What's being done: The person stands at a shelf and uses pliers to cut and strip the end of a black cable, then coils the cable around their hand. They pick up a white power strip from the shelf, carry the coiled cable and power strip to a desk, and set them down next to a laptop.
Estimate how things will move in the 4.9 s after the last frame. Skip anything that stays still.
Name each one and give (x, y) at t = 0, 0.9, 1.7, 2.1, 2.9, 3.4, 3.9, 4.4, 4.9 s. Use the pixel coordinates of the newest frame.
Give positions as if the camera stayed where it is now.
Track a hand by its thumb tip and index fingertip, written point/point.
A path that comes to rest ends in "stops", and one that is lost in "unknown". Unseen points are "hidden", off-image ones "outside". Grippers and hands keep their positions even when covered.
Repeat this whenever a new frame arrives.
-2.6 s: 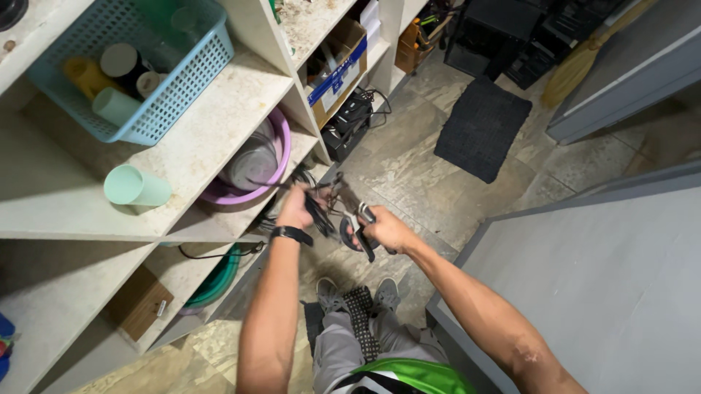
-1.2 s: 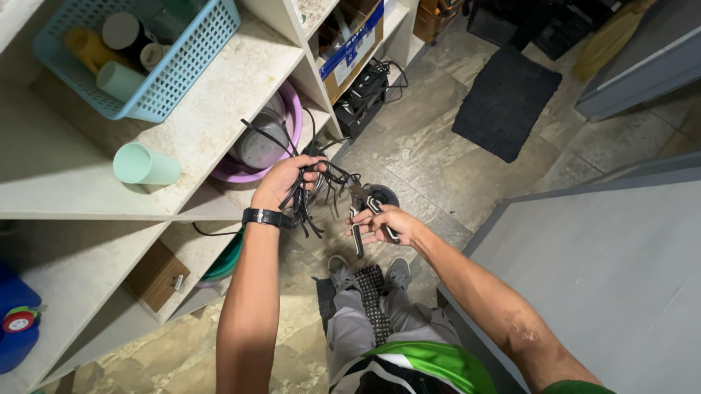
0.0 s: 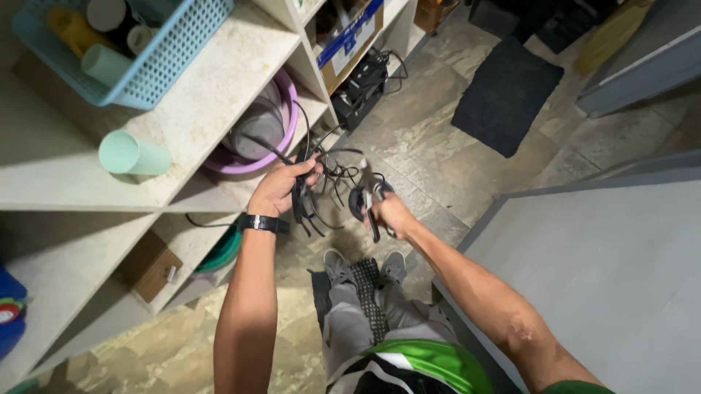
bundle of black cables: (305, 184) (317, 207) (310, 208) (306, 206) (299, 213) (309, 216) (315, 195) (309, 182) (282, 93)
black and white handled pliers: (372, 202) (333, 231) (324, 228) (329, 216) (302, 201) (312, 212) (314, 208) (296, 213) (257, 152)
grey spool of black cable: (367, 200) (367, 200) (366, 201) (373, 201) (294, 169) stops
left hand: (320, 156)/(331, 151) (332, 209)/(329, 215) (329, 214)/(328, 212) (328, 206)/(328, 202) (288, 194)/(286, 194) (302, 200)/(302, 196) (314, 191)/(318, 188) (305, 193)/(312, 190) (254, 136)/(268, 121)
right hand: (363, 205)/(355, 196) (333, 239)/(335, 218) (352, 213)/(359, 181) (368, 202)/(374, 181) (283, 172)/(285, 146) (301, 177)/(297, 156) (343, 190)/(328, 159) (303, 188)/(295, 163) (341, 153)/(353, 159)

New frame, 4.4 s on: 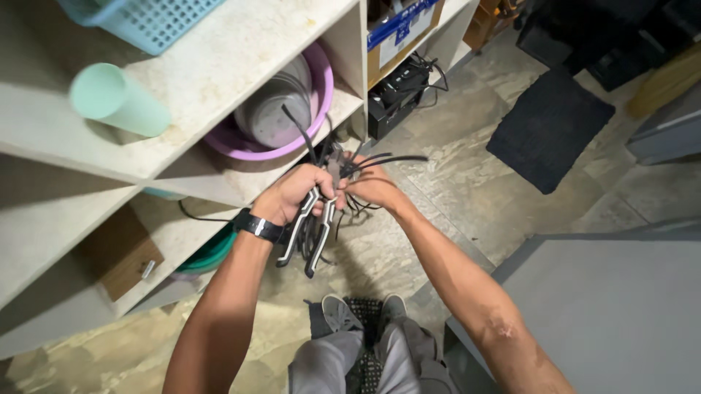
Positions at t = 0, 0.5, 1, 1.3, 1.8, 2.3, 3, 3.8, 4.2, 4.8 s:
bundle of black cables: (340, 177) (343, 34) outside outside outside outside outside outside outside outside
black and white handled pliers: (318, 213) (297, 104) (425, 145) (461, 122) (486, 63) (474, 45) (473, 35) (485, 44) outside outside
left hand: (333, 190)/(342, 189) (298, 78)/(320, 62) (453, 16)/(450, 51) (533, 28)/outside outside outside outside/(451, 3) (459, 2)/(459, 13) outside outside
right hand: (330, 184)/(324, 152) (398, 139)/(410, 151) outside outside outside outside outside outside outside outside

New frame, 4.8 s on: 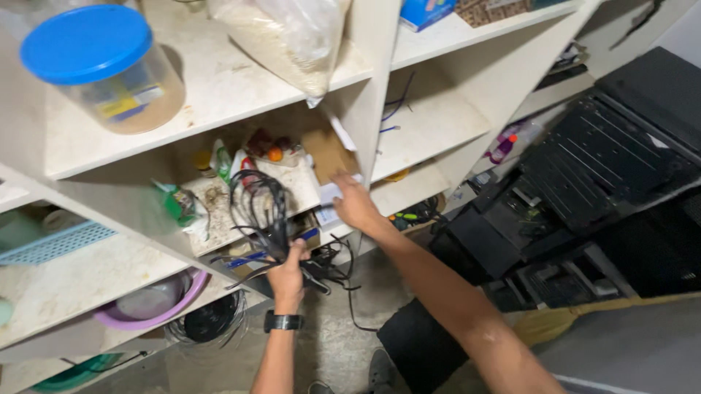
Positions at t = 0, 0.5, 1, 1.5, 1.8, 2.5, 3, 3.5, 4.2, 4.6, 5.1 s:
bundle of black cables: (272, 224) (264, 251) (279, 275) (282, 271) (283, 269) (301, 262) (270, 253) (239, 241) (218, 251) stops
black and white handled pliers: (314, 281) (310, 298) (320, 313) (317, 307) (318, 306) (343, 309) (331, 298) (307, 276) (296, 284) (285, 287) (286, 297)
white cardboard box with Comlink logo: (328, 211) (328, 211) (328, 211) (327, 223) (327, 225) (345, 241) (323, 230) (291, 229) (281, 239) (275, 246) (278, 252)
left hand: (300, 239)/(296, 244) (294, 260)/(291, 268) (305, 283)/(306, 289) (305, 279)/(305, 286) (306, 277)/(306, 283) (327, 273)/(327, 280) (301, 258)/(301, 258) (277, 228)/(266, 233) (267, 257)/(257, 256) (257, 257)/(243, 251) (262, 265)/(252, 259)
right hand: (329, 193)/(325, 168) (355, 214)/(352, 215) (327, 241)/(331, 222) (320, 246)/(322, 220) (309, 244)/(341, 211) (361, 273)/(366, 227) (355, 258)/(337, 239) (318, 257)/(295, 245) (322, 233)/(313, 208) (281, 234)/(263, 225) (292, 245)/(284, 227)

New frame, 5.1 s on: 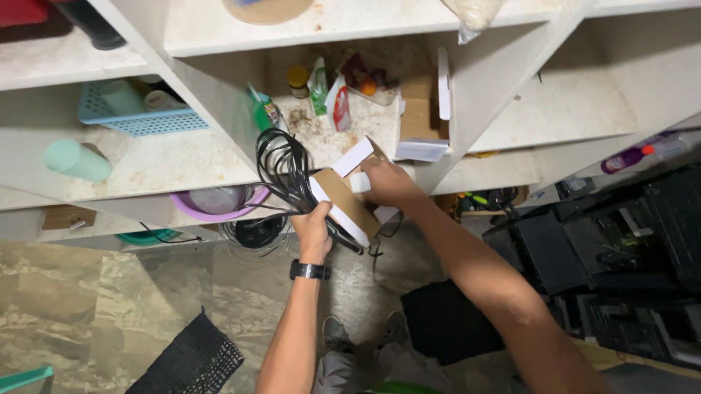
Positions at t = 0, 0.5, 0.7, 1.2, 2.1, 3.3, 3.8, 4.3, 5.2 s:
bundle of black cables: (291, 177) (331, 220) (342, 219) (382, 208) (355, 210) (521, 160) (603, 95) (595, 13) outside
black and white handled pliers: (345, 241) (370, 281) (375, 276) hidden hidden hidden hidden hidden hidden
white cardboard box with Comlink logo: (353, 195) (386, 236) (390, 239) (413, 229) (406, 185) (461, 166) stops
small white power strip: (359, 183) (427, 225) (432, 237) (436, 247) hidden (551, 193) (632, 133) (633, 55) outside
left hand: (330, 202)/(322, 193) (362, 247)/(358, 239) (369, 245)/(364, 236) (404, 221)/(399, 220) (374, 228)/(368, 227) (549, 210)/(534, 202) (625, 160)/(601, 154) (655, 82)/(614, 82) outside
right hand: (364, 192)/(361, 170) (410, 236)/(421, 220) (412, 241)/(424, 231) (426, 230)/(426, 226) (420, 188)/(415, 187) (546, 197)/(555, 164) (659, 138)/(648, 104) outside outside

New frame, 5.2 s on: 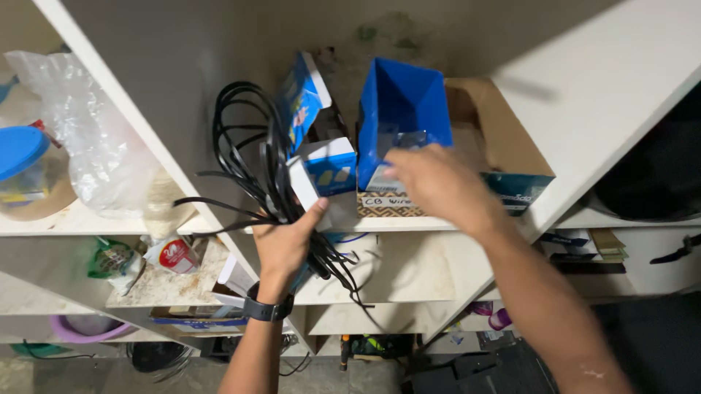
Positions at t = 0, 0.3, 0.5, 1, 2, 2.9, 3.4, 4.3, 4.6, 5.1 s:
small white power strip: (307, 192) (298, 197) (299, 198) (297, 207) (303, 212) (303, 197) (301, 196) (301, 195) (299, 194) (297, 202)
dark blue open-top box: (405, 120) (417, 88) (397, 117) (378, 133) stops
left hand: (322, 200)/(307, 204) (314, 210)/(298, 215) (315, 209)/(296, 226) (312, 220)/(298, 221) (317, 225)/(300, 209) (316, 207)/(306, 192) (315, 207)/(303, 187) (316, 207)/(303, 190) (315, 207)/(302, 189) (316, 213)/(303, 188)
right hand: (390, 170)/(395, 171) (412, 116)/(421, 115) (385, 167)/(395, 160) (300, 130)/(288, 113) (286, 150)/(297, 138) (283, 134)/(288, 145) (310, 142)/(316, 151) (310, 148)/(309, 150) (305, 150)/(302, 151) (294, 96)/(287, 93)

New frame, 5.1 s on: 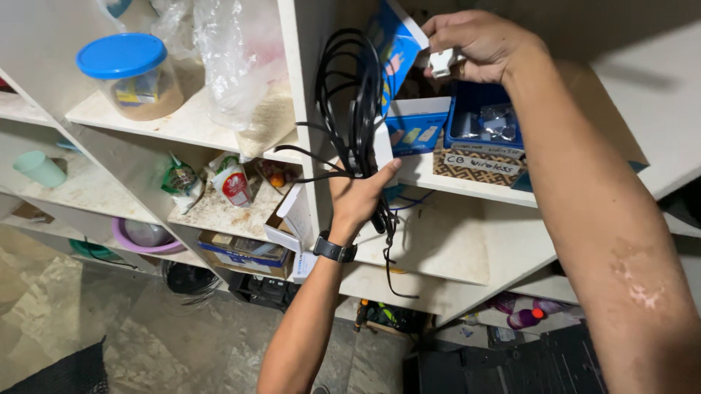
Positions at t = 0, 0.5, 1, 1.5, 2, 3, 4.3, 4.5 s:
bundle of black cables: (355, 123) (359, 124) (352, 132) (334, 133) (333, 135) (337, 131) (344, 121) (344, 120)
small white power strip: (382, 148) (390, 146) (388, 159) (373, 165) (377, 162) (379, 164) (390, 144) (387, 143)
light blue printed box with flip lid: (414, 109) (414, 109) (414, 109) (403, 120) (404, 129) (405, 119) (403, 109) (403, 109)
handful of white plugs: (442, 62) (478, 34) (452, 48) (398, 82) (418, 126) (434, 77) (409, 124) (407, 124)
left hand: (399, 161)/(390, 136) (408, 158)/(396, 146) (407, 173)/(388, 139) (394, 180)/(382, 162) (399, 176)/(379, 143) (397, 181)/(371, 131) (412, 151)/(398, 142) (408, 151)/(395, 140)
right hand: (409, 41)/(399, 38) outside (427, 51)/(424, 44) (411, 97)/(367, 64) (429, 138)/(395, 121) (420, 43)/(408, 65) (425, 117)/(417, 102) (413, 102)/(410, 89)

